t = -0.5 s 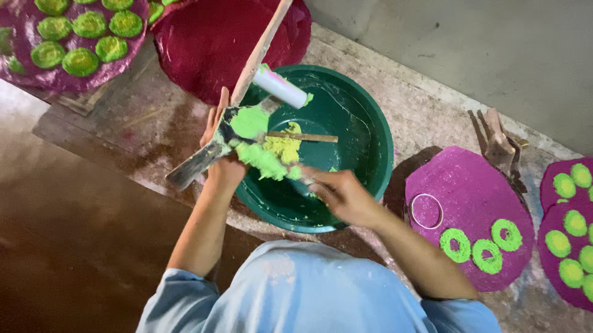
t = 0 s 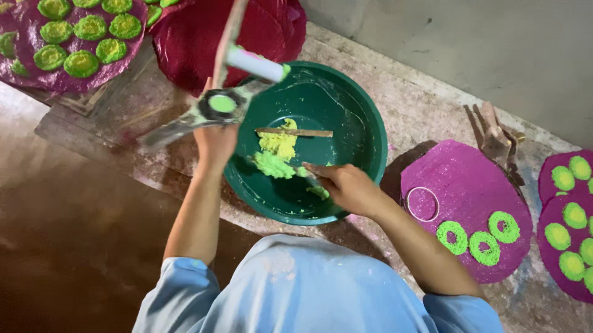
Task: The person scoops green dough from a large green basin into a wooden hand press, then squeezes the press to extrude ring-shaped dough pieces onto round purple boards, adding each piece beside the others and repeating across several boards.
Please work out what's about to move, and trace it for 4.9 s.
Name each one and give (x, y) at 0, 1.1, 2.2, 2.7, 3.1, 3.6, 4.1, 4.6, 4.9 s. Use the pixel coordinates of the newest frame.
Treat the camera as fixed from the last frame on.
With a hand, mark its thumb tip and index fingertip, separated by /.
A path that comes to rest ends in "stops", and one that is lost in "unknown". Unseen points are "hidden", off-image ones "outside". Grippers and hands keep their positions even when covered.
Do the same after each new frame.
wooden hand press with brass cylinder: (223, 102) (458, 285) (543, 259) (512, 242) (483, 217) (474, 213) (459, 208) (472, 201) (514, 205)
narrow dough knife: (301, 173) (323, 160) stops
white ring mold: (423, 204) (423, 204) (423, 204) (423, 204) (423, 204) (423, 204) (423, 204) (423, 204) (427, 222)
lump of green dough: (273, 166) (323, 193) stops
left hand: (242, 104)/(216, 74) (446, 303)/(448, 281) (438, 228)/(439, 174) (463, 187)/(480, 170) (429, 161)/(439, 156) (416, 156)/(426, 157) (404, 147)/(416, 152) (418, 143)/(443, 152) (421, 242)/(438, 197)
right hand: (322, 185)/(308, 169) (494, 323)/(529, 284) (559, 326)/(514, 275) (557, 271)/(503, 272) (520, 236)/(495, 250) (510, 232)/(497, 259) (488, 227)/(471, 246) (497, 225)/(480, 224) (553, 250)/(497, 235)

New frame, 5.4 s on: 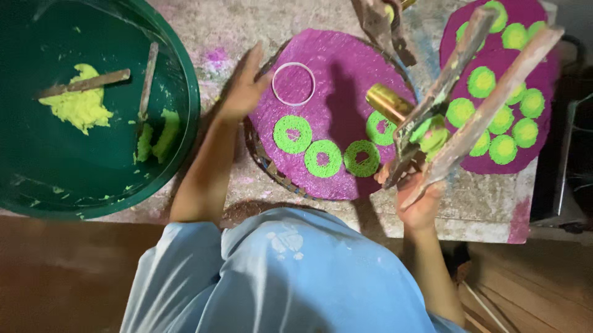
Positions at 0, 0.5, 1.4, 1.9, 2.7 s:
wooden hand press with brass cylinder: (434, 132) (441, 135) (324, 104) (321, 102) (322, 89)
white ring mold: (293, 84) (299, 117) (298, 123) stops
round purple board on woven tray: (330, 115) (346, 121) stops
left hand: (279, 77)/(265, 36) (284, 140)/(292, 134) (219, 43)/(246, 54) (238, 51)/(253, 64) (236, 34)/(254, 44)
right hand: (443, 189)/(405, 153) (446, 190)/(410, 155) (358, 117)/(362, 147) (345, 116)/(361, 131) (349, 104)/(366, 110)

